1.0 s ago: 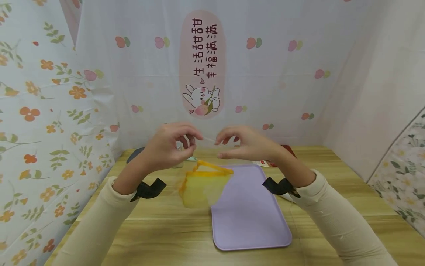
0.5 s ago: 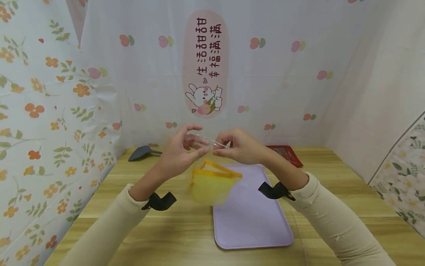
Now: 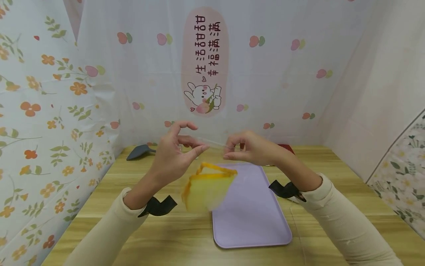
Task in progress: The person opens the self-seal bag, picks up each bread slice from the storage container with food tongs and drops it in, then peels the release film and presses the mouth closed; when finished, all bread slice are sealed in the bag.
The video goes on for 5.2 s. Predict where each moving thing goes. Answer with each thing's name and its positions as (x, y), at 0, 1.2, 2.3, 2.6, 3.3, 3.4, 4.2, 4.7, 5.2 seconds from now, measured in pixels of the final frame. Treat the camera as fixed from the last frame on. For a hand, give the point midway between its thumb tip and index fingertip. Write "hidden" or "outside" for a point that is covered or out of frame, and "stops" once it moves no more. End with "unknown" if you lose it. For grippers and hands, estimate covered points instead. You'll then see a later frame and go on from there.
clear self-seal bag with bread slices: (208, 180) (214, 185) (213, 176) (213, 169) (207, 170) (205, 171) (178, 201) (179, 207) hidden
left hand: (204, 140) (193, 152) (185, 155) (187, 158) (175, 158) (172, 159) (149, 174) (155, 178) unknown
right hand: (229, 161) (257, 163) (255, 143) (249, 141) (239, 144) (235, 145) (209, 177) (206, 180) unknown

